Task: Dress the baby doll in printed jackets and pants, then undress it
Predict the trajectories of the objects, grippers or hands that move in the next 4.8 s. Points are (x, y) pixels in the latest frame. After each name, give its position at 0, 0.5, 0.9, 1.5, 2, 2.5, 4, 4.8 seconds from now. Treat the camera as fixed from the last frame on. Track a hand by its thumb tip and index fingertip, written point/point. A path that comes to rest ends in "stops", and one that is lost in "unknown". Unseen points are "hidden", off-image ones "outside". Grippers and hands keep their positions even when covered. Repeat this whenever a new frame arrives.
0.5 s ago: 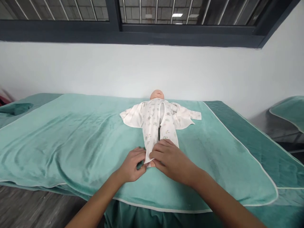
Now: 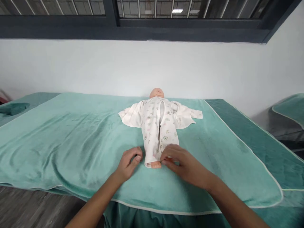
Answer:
left hand: (140, 156)/(140, 161) (143, 149)/(140, 159) (144, 149)/(141, 160) (144, 127)/(147, 125) (141, 122)/(144, 122) (148, 127)/(151, 122) (146, 128)/(145, 131) (147, 131)/(148, 136)
right hand: (163, 160)/(164, 164) (176, 158)/(174, 158) (176, 166)/(178, 171) (169, 166)/(169, 167) (174, 140)/(175, 146) (171, 131)/(168, 130) (169, 134)/(164, 132) (174, 136)/(172, 143)

